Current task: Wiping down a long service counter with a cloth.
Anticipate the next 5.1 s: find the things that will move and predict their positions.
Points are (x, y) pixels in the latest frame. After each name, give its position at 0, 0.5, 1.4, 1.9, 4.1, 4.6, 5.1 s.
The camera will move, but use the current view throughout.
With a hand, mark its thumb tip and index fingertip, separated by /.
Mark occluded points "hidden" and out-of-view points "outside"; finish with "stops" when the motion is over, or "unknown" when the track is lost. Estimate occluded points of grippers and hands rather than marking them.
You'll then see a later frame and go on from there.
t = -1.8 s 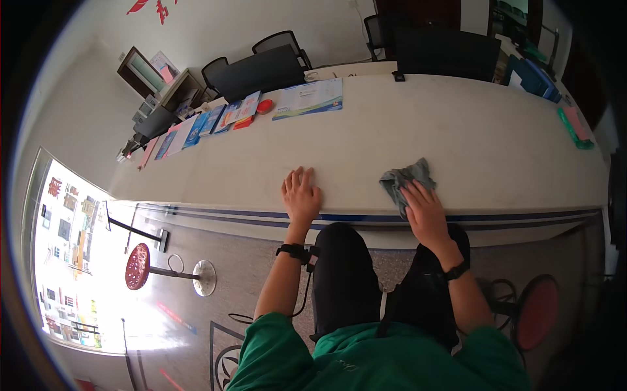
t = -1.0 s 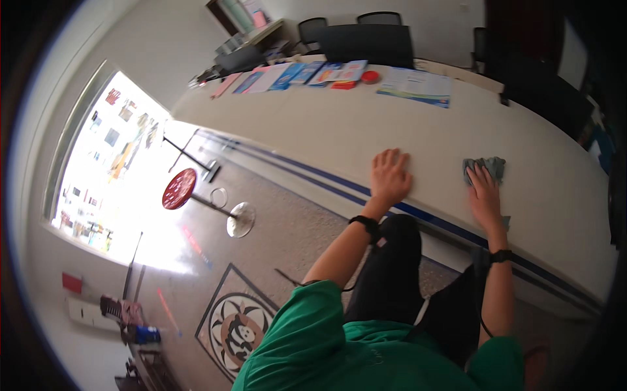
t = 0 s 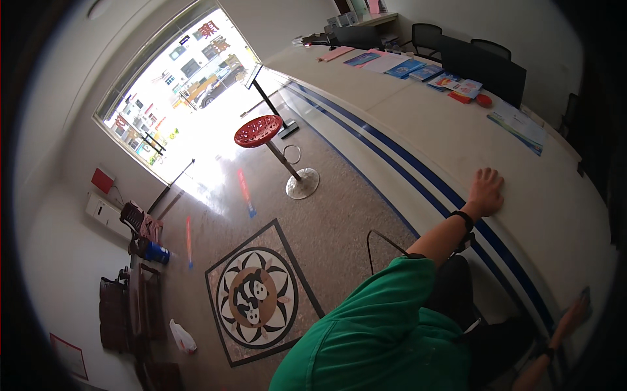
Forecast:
gray cleaning cloth: (584, 303) (576, 295) (577, 315) (536, 240) (565, 285) (531, 229) (566, 292)
left hand: (499, 197)/(500, 179) (493, 195)/(496, 178) (489, 193)/(495, 179) (489, 192)/(495, 178) (457, 363)/(488, 378) (504, 200)/(513, 188) (489, 187)/(497, 172)
right hand: (579, 302)/(587, 295) (566, 294)/(574, 287) (567, 310)/(576, 306) (513, 256)/(528, 235) (543, 296)/(560, 282) (510, 246)/(519, 224) (551, 307)/(564, 291)

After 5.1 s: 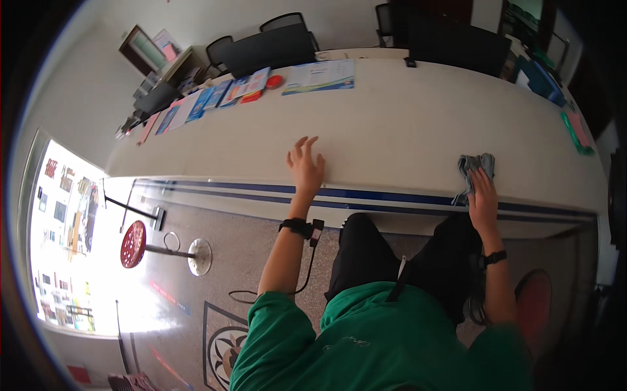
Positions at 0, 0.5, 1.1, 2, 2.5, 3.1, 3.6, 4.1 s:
gray cleaning cloth: (475, 170) (490, 172) (487, 174) (389, 158) (499, 168) (468, 157) (439, 151) (505, 155)
right hand: (471, 193)/(472, 171) (482, 187)/(486, 172) (473, 191)/(478, 172) (395, 181)/(383, 158) (496, 183)/(500, 168) (460, 162)/(462, 144) (441, 162)/(436, 146) (497, 156)/(504, 146)

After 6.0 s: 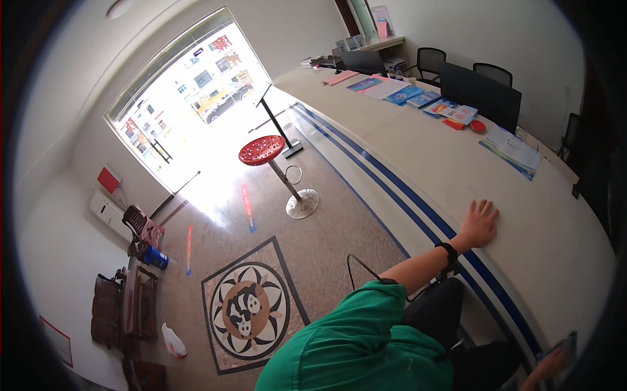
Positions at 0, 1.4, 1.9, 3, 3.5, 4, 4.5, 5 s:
gray cleaning cloth: (566, 347) (533, 285) (510, 248) (560, 341) hidden hidden hidden hidden
left hand: (493, 228)/(494, 211) (489, 231)/(491, 212) (490, 230)/(493, 213) (475, 218)/(484, 205) (473, 211)/(481, 199) (472, 213)/(481, 201) (464, 206)/(473, 197) (464, 209)/(473, 198)
right hand: (562, 349)/(571, 347) (516, 299)/(532, 277) (489, 262)/(508, 240) (544, 343)/(561, 336) unknown

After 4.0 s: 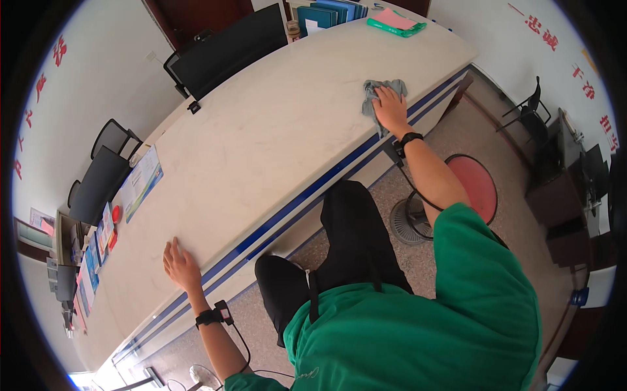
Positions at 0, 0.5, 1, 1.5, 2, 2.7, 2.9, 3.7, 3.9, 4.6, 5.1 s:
gray cleaning cloth: (384, 98) (403, 84) (417, 77) (340, 79) (196, 203) (369, 85) (360, 79) (182, 190) (207, 162) (332, 82) (196, 190)
left hand: (182, 253)/(173, 239) (175, 261)/(168, 247) (177, 262)/(169, 248) (186, 250)/(177, 242) (187, 250)/(177, 239) (189, 247)/(179, 236) (192, 251)/(178, 242) (194, 247)/(180, 239) stops
right hand: (375, 98)/(377, 88) (397, 87)/(396, 77) (406, 80)/(408, 71) (322, 95)/(324, 81) (206, 222)/(192, 210) (364, 86)/(363, 78) (353, 82)/(359, 73) (191, 209)/(179, 203) (220, 170)/(205, 167) (317, 97)/(311, 86) (208, 204)/(194, 199)

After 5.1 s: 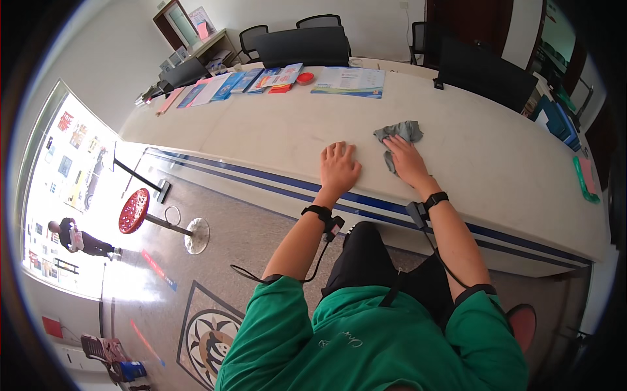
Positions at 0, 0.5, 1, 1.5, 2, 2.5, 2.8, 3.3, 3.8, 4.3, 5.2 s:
gray cleaning cloth: (398, 136) (524, 184) (525, 187) (527, 188) (531, 191) (528, 188) (528, 187) (528, 189) (525, 186) (525, 185) (388, 143)
left hand: (357, 162)/(354, 146) (354, 162)/(353, 146) (451, 140)/(375, 0) (499, 142)/outside (496, 146)/outside (442, 150)/(365, 28) (450, 156)/(380, 38) (479, 191)/(423, 36) (415, 172)/(424, 164) (360, 164)/(366, 151) (339, 164)/(336, 143)
right hand: (396, 153)/(390, 139) (517, 187)/(518, 175) (523, 197)/(525, 185) (520, 193)/(523, 182) (521, 192)/(523, 181) (521, 192)/(524, 181) (521, 192)/(524, 181) (519, 192)/(522, 181) (517, 190)/(520, 179) (516, 191)/(520, 179) (361, 170)/(363, 151)

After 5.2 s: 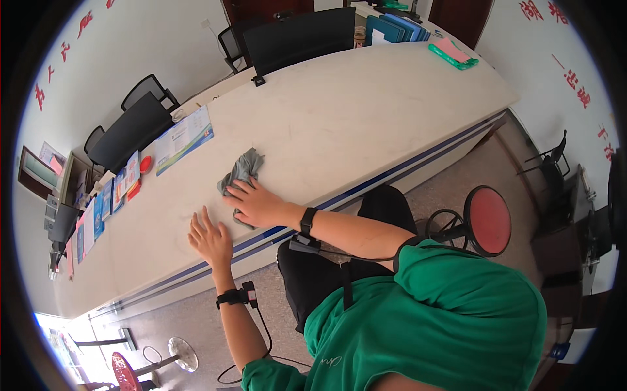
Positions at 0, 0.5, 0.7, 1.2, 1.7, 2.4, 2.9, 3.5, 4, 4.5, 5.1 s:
gray cleaning cloth: (241, 174) (249, 181) (252, 180) (172, 235) (167, 212) (236, 160) (244, 164) (163, 209) (163, 192) (252, 190) (172, 224)
left hand: (218, 224)/(202, 208) (262, 187)/(243, 169) (267, 182)/(249, 164) (182, 239)/(167, 229) (176, 213)/(163, 201) (248, 165)/(235, 149) (253, 177)/(243, 158) (169, 217)/(157, 205) (180, 196)/(168, 184) (263, 212)/(256, 184) (183, 238)/(168, 223)
right hand: (237, 216)/(227, 198) (347, 141)/(344, 121) (353, 142)/(351, 123) (356, 142)/(352, 126) unknown

